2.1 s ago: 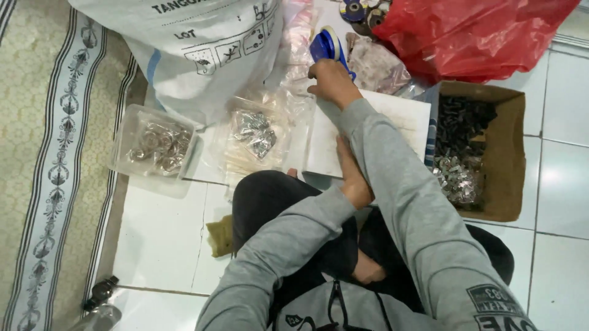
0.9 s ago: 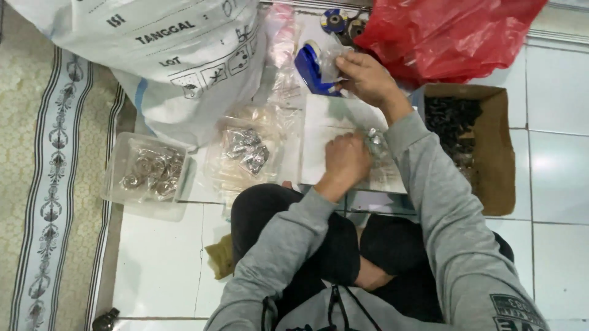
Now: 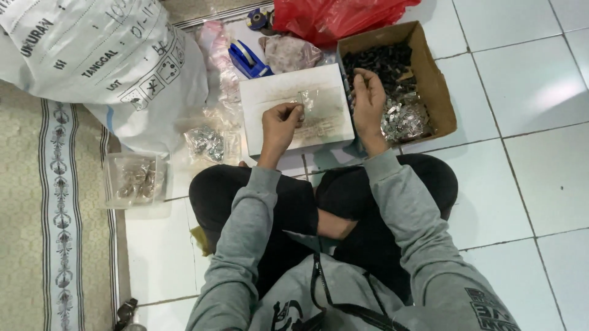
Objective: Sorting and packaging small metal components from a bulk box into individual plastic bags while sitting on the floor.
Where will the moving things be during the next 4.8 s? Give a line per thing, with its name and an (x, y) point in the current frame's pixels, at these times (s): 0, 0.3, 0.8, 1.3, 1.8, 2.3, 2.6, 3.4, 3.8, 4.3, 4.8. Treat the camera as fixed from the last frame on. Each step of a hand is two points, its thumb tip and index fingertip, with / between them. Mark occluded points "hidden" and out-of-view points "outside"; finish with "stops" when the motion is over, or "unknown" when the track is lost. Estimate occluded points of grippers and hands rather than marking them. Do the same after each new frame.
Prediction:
small clear plastic bag: (306, 103) (308, 113) (308, 115) (307, 115) (308, 113) (310, 123) (312, 124) (305, 122) (287, 102) stops
left hand: (299, 109)/(300, 107) (306, 109)/(304, 108) (309, 121)/(304, 123) (306, 117)/(307, 117) (312, 119)/(309, 119) (308, 128)/(306, 132) (315, 130)/(310, 135) (318, 127)/(307, 107) (295, 109)/(282, 91) (293, 114)/(280, 97) (295, 115)/(282, 96)
right hand: (358, 79)/(352, 76) (309, 120)/(311, 106) (313, 125)/(310, 119) (311, 118)/(309, 118) (309, 120)/(309, 119) (318, 118)/(317, 118) (317, 120)/(314, 115) (314, 113)/(315, 108) (326, 103)/(330, 93) (307, 115)/(300, 104) (310, 117)/(307, 101)

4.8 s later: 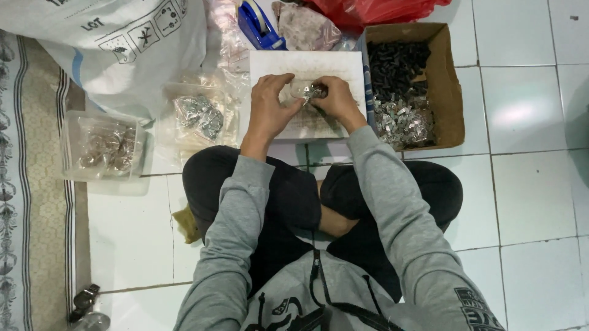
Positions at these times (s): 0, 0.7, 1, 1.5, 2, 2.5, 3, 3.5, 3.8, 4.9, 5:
small batch of silver metal clips: (312, 92) (316, 91) (308, 90) (305, 99) (308, 92) (306, 94) hidden hidden hidden (294, 90) (294, 91)
left hand: (302, 102)/(292, 77) (307, 104)/(298, 79) (310, 103)/(302, 79) (313, 104)/(307, 79) (314, 100)/(304, 79) (312, 104)/(302, 73) (314, 98)/(300, 72) (302, 90)/(285, 69) (303, 92)/(288, 70) (307, 97)/(294, 75) (306, 97)/(294, 75)
right hand: (312, 103)/(312, 85) (322, 86)/(325, 75) (317, 87)/(316, 78) (310, 85)/(314, 77) (319, 79)/(318, 72) (318, 93)/(316, 80) (315, 85)/(316, 78) (310, 111)/(306, 81) (301, 106)/(302, 102) (301, 79)/(303, 72) (302, 80)/(303, 74)

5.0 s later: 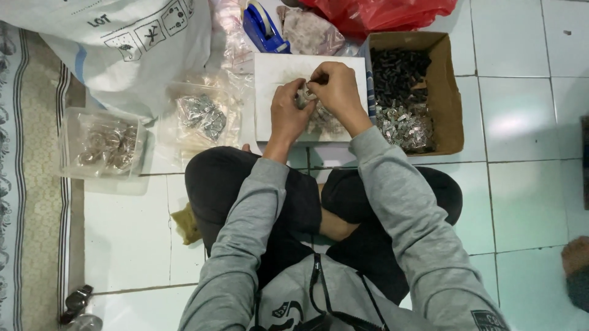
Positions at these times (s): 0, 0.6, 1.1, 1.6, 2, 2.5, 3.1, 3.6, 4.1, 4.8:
right hand: (312, 87)/(312, 81) (326, 132)/(346, 102) (324, 113)/(323, 105) (331, 96)/(331, 95) (315, 92)/(318, 91) (324, 82)/(325, 78) (319, 114)/(323, 109) (323, 112)/(325, 107) (314, 91)/(317, 82) (327, 120)/(330, 110)

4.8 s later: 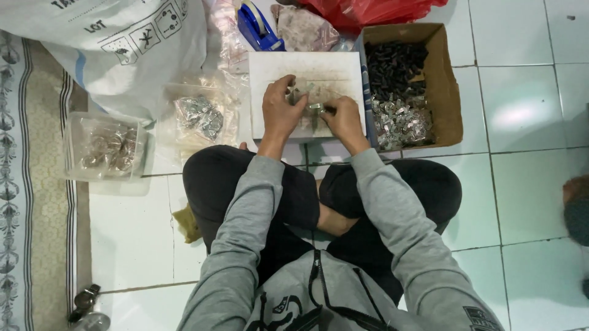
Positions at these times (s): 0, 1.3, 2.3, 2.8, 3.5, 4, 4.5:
small clear plastic bag: (296, 93) (291, 89) (291, 90) (292, 88) (290, 92) (296, 92) (309, 101)
small batch of silver metal clips: (293, 96) (288, 93) (288, 93) (288, 93) (289, 95) (293, 96) (308, 107)
left hand: (306, 98)/(293, 78) (301, 94)/(287, 77) (301, 95)/(286, 76) (301, 94)/(285, 77) (299, 98)/(286, 77) (297, 99)/(297, 81) (302, 91)/(305, 86)
right hand: (322, 116)/(324, 106) (318, 111)/(318, 105) (315, 93)/(311, 86) (305, 97)/(301, 88) (298, 81)/(297, 71) (315, 85)/(312, 83) (319, 92)/(319, 89)

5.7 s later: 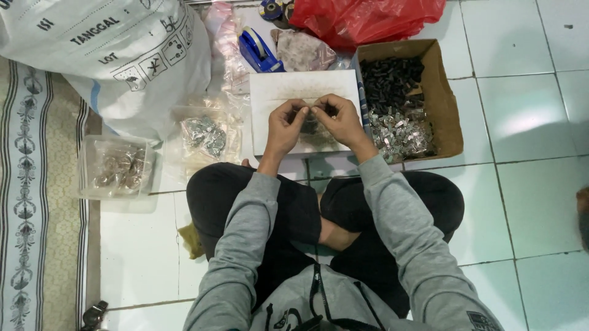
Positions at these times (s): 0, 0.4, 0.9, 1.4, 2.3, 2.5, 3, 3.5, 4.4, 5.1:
small clear plastic bag: (310, 120) (311, 119) (308, 112) (309, 106) (313, 114) (303, 106) (299, 116) (296, 114) (296, 114) (299, 124)
small batch of silver metal clips: (310, 124) (311, 124) (308, 115) (309, 108) (313, 115) (303, 109) (299, 116) (296, 114) (296, 114) (299, 125)
left hand: (305, 110)/(308, 108) (306, 111)/(310, 110) (299, 110)/(290, 103) (309, 113)/(295, 106) (309, 119)/(298, 109) (306, 120)/(304, 118) (299, 117)/(293, 106) (285, 123)/(281, 100) (286, 112)/(281, 107) (291, 120)/(285, 117)
right hand: (313, 110)/(314, 109) (314, 109)/(314, 109) (312, 121)/(315, 119) (320, 113)/(321, 111) (313, 118)/(316, 123) (311, 118)/(314, 122) (328, 122)/(328, 123) (314, 130)/(312, 112) (307, 129)/(314, 113) (310, 123)/(311, 118)

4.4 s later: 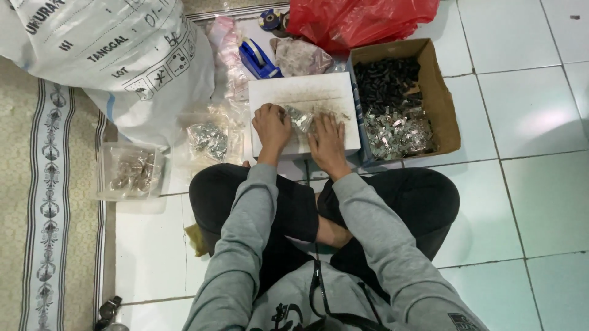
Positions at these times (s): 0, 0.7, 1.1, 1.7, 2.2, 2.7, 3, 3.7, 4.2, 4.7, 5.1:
small clear plastic bag: (299, 119) (302, 128) (281, 127) (204, 134) (196, 137) stops
small batch of silver metal clips: (299, 119) (302, 129) (281, 128) (209, 135) (197, 137) stops
left hand: (288, 116)/(284, 112) (293, 123)/(287, 121) (277, 125)/(275, 124) (195, 140)/(192, 140) (182, 144)/(169, 141) (234, 132)/(225, 122) (310, 126)/(308, 113) (381, 131)/(380, 131) (380, 130)/(379, 134) (384, 124)/(382, 119) (384, 117)/(388, 112)
right hand: (308, 132)/(315, 116) (311, 126)/(312, 121) (292, 123)/(295, 124) (212, 130)/(215, 125) (200, 136)/(204, 129) (266, 129)/(267, 122) (326, 130)/(327, 123) (397, 147)/(397, 130) (398, 139)/(392, 126) (394, 128)/(396, 126) (393, 121)/(394, 122)

